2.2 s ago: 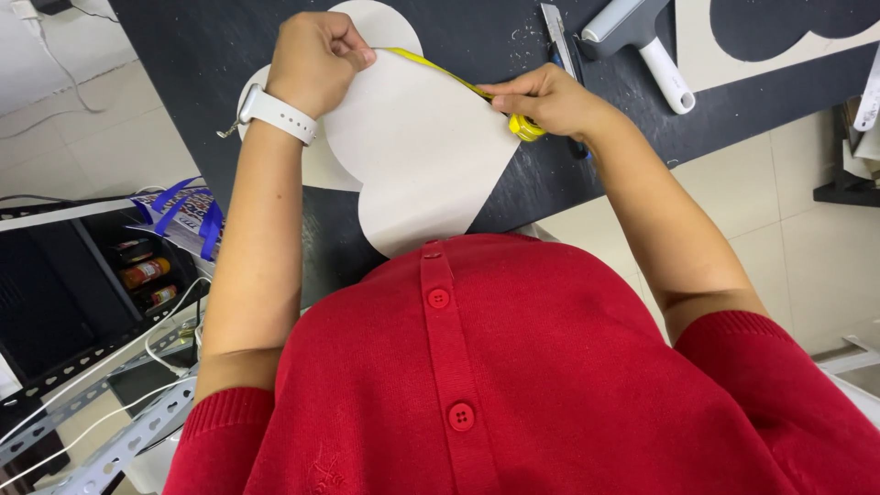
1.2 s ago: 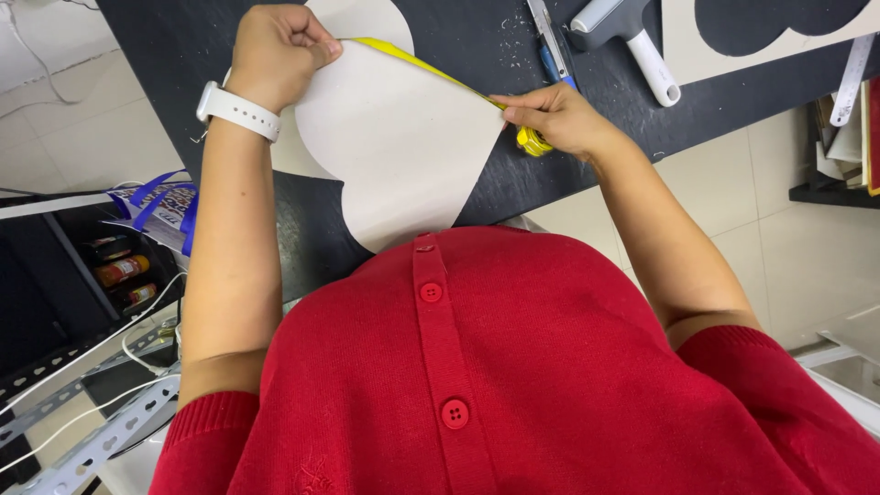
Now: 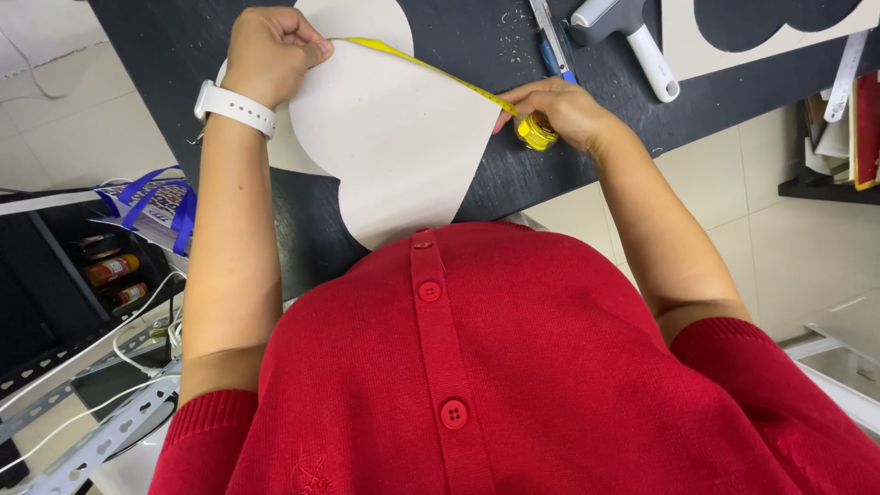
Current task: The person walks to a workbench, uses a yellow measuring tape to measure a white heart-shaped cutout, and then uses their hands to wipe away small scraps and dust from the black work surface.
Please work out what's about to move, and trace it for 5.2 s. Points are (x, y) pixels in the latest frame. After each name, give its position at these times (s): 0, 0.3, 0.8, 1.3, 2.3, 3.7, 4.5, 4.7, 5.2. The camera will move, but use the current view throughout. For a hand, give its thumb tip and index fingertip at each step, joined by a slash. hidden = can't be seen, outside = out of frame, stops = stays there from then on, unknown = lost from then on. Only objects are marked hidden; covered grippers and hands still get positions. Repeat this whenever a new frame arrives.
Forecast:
yellow measuring tape: (535, 131) (534, 130) (534, 129) (534, 130) (534, 131) (544, 116) (489, 155) (483, 166) (500, 165)
left hand: (334, 48)/(325, 51) (334, 48)/(324, 53) (334, 50)/(324, 53) (334, 51)/(326, 54) (335, 56)/(329, 57) (326, 81)/(334, 82) (362, 126)/(372, 131) (380, 128)/(387, 134) (375, 165)/(339, 133)
right hand: (519, 112)/(493, 118) (519, 109)/(492, 116) (517, 108)/(490, 115) (518, 110)/(492, 118) (519, 112)/(490, 117) (512, 93)/(500, 103) (461, 129)/(470, 154) (453, 138)/(457, 162) (476, 137)/(476, 154)

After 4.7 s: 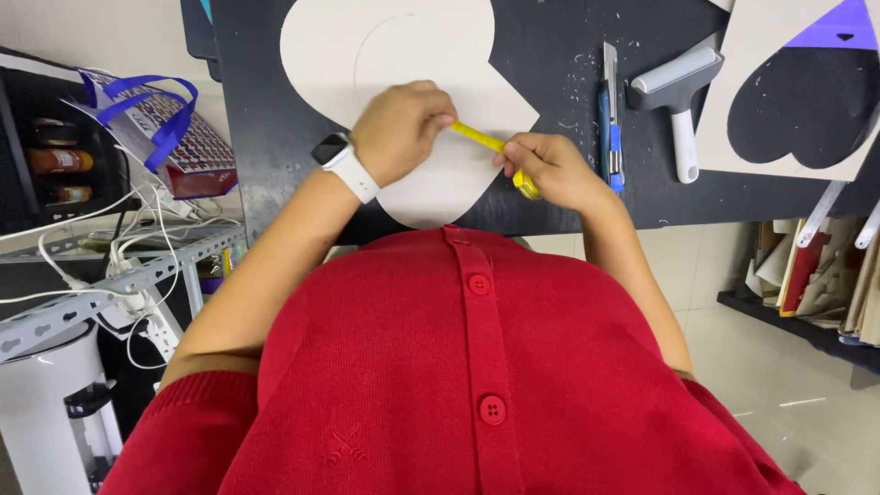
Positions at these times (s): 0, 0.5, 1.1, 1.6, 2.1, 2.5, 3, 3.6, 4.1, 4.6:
yellow measuring tape: (525, 182) (542, 200) (546, 170) (549, 161) (564, 156) (552, 147) (543, 188) (587, 149) (628, 113) (628, 113)
white cardboard heart cutout: (448, 113) (448, 113) (444, 122) (443, 120) (430, 134) (410, 121) (402, 88) (406, 80) stops
white cardboard heart cutout: (385, 41) (385, 41) (385, 41) (385, 41) (385, 41) (385, 41) (386, 57) (390, 64) (388, 63) (396, 58)
left hand: (446, 112)/(449, 120) (430, 145)/(407, 102) (404, 208)/(362, 156) (420, 193)/(385, 152) (392, 151)/(337, 101) (366, 114)/(324, 53) (447, 28)/outside (458, 105)/(446, 44) (321, 83)/(267, 55) (325, 67)/(275, 24)
right hand: (507, 146)/(500, 170) (524, 154)/(516, 169) (543, 131)/(539, 118) (543, 128)/(540, 112) (539, 130)/(530, 128) (505, 125)/(512, 130) (484, 168)/(479, 172) (560, 93)/(562, 63) (497, 37)/outside (498, 43)/outside

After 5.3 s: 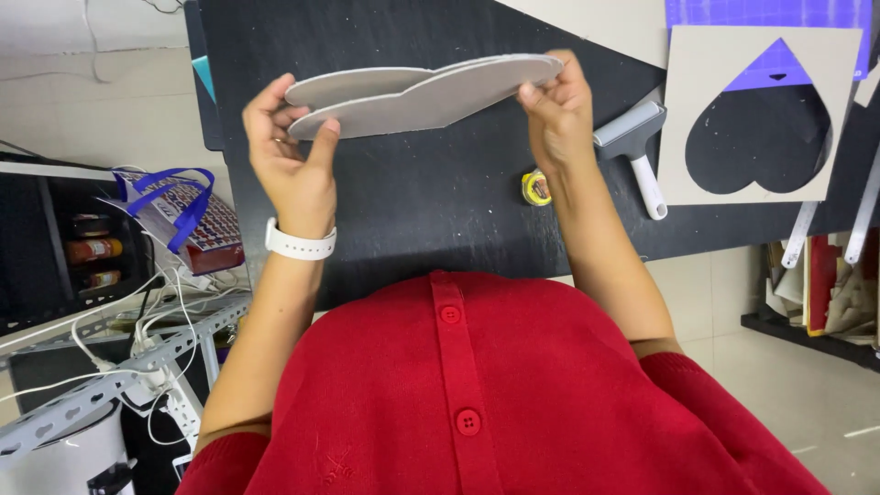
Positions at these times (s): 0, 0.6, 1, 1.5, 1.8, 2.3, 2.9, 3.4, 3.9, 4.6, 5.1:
white cardboard heart cutout: (419, 107) (412, 92) (395, 92) (409, 173) (418, 211) (406, 182) (342, 79) (355, 106) (371, 100) (332, 71) (356, 95)
white cardboard heart cutout: (415, 84) (408, 73) (410, 74) (403, 79) (399, 151) (403, 177) (338, 77) (351, 107) (366, 100) (326, 71) (351, 94)
left hand: (331, 118)/(283, 81) (323, 106)/(233, 47) (299, 87)/(279, 38) (336, 119)/(291, 61) (382, 201)/(338, 161) (376, 222)/(393, 196) (309, 119)/(303, 115) (380, 185)/(350, 160) (375, 178)/(355, 143) (367, 147)/(321, 119) (382, 174)/(348, 144)
right hand: (521, 86)/(541, 68) (490, 95)/(499, 71) (481, 93)/(491, 63) (486, 62)/(479, 53) (481, 112)/(474, 108) (482, 180)/(469, 160) (421, 163)/(424, 152) (431, 170)/(434, 164) (479, 94)/(481, 94) (418, 178)/(417, 170) (452, 138)/(451, 133)

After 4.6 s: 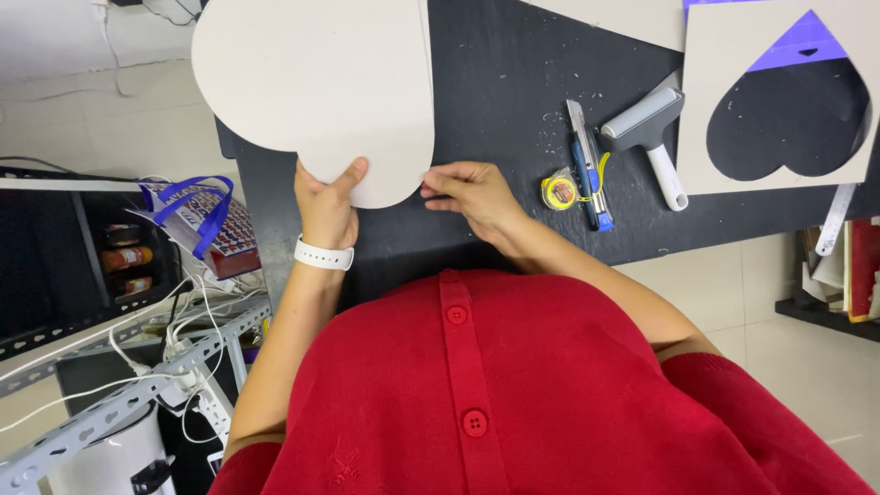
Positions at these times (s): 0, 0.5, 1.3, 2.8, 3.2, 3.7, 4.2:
white cardboard heart cutout: (334, 80) (359, 101) (375, 107) (315, 81) (322, 85) (357, 115) (394, 94)
white cardboard heart cutout: (330, 78) (355, 100) (371, 107) (311, 80) (318, 84) (354, 115) (390, 90)
left hand: (372, 153)/(325, 127) (387, 180)/(352, 151) (377, 182)/(355, 142) (359, 149)/(305, 126) (364, 149)/(310, 126) (370, 195)/(336, 155) (331, 126)/(312, 113)
right hand: (425, 181)/(423, 173) (458, 139)/(457, 134) (489, 73)/(483, 69) (417, 172)/(416, 171) (408, 177)/(409, 176) (462, 102)/(463, 102) (451, 94)/(456, 54)

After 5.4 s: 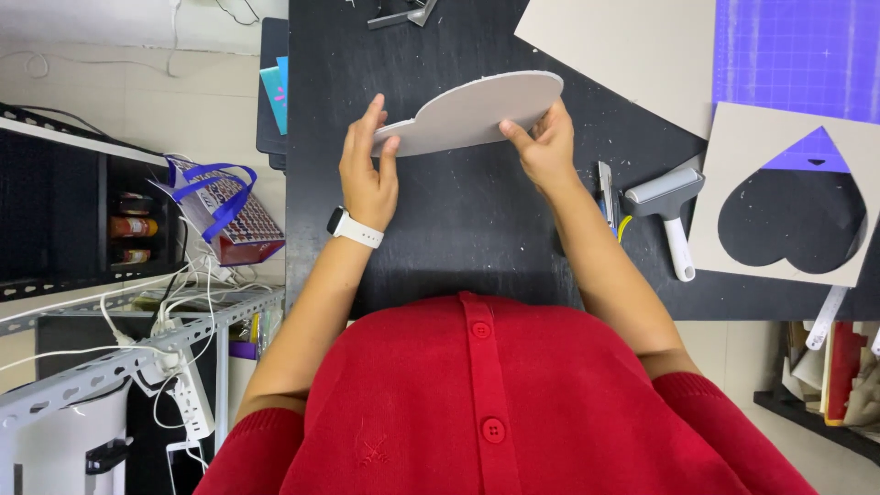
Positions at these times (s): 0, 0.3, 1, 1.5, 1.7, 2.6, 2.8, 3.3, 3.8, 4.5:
white cardboard heart cutout: (457, 118) (468, 121) (465, 118) (461, 123) (464, 125) (466, 151) (480, 149) (494, 147) (482, 141) (473, 128)
white cardboard heart cutout: (455, 115) (467, 119) (462, 115) (459, 120) (462, 122) (466, 148) (483, 147) (496, 145) (483, 140) (473, 127)
left hand: (392, 136)/(385, 106) (409, 141)/(402, 112) (406, 145)/(403, 136) (404, 147)/(402, 143) (405, 149)/(399, 149) (427, 203)/(396, 120) (441, 241)/(425, 114) (455, 232)/(417, 110) (442, 181)/(437, 153) (448, 162)/(436, 148)
right hand: (499, 123)/(522, 94) (495, 142)/(527, 103) (454, 91)/(514, 40) (493, 73)/(495, 78) (520, 71)/(498, 73) (531, 188)/(524, 187) (547, 185)/(538, 182) (572, 163)/(556, 146) (535, 165)/(543, 121) (581, 121)/(559, 104)

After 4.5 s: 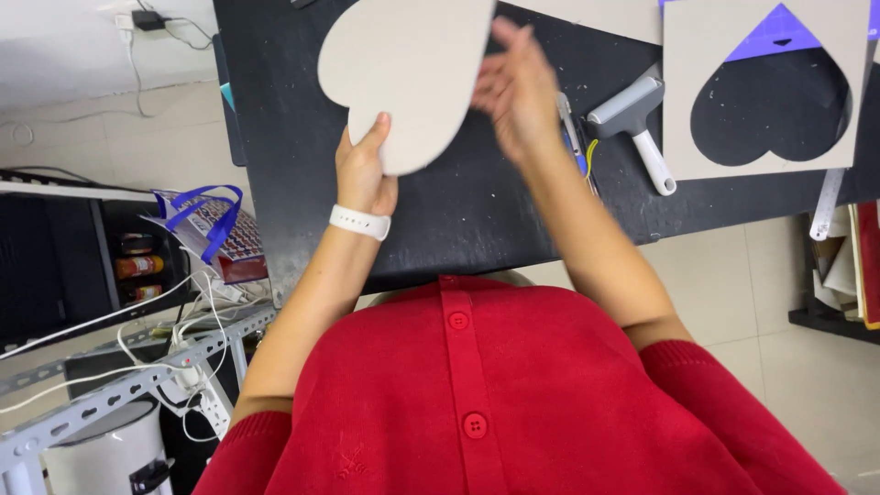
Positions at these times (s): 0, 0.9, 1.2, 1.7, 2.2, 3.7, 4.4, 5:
white cardboard heart cutout: (407, 71) (356, 36) (351, 37) (328, 35) (328, 38) (357, 33) (400, 92) (367, 34)
white cardboard heart cutout: (407, 70) (356, 35) (351, 36) (328, 33) (328, 36) (354, 31) (400, 91) (367, 32)
left hand: (389, 111)/(378, 101) (361, 92)/(333, 80) (367, 101)/(332, 87) (339, 92)/(301, 75) (345, 96)/(308, 79) (381, 118)/(341, 82) (391, 160)/(372, 159) (397, 131)/(369, 111)
right hand: (513, 39)/(491, 29) (428, 148)/(426, 148) (430, 150)/(431, 158) (423, 155)/(415, 149) (417, 147)/(417, 150) (446, 133)/(453, 134) (475, 96)/(489, 31) (432, 126)/(433, 71)

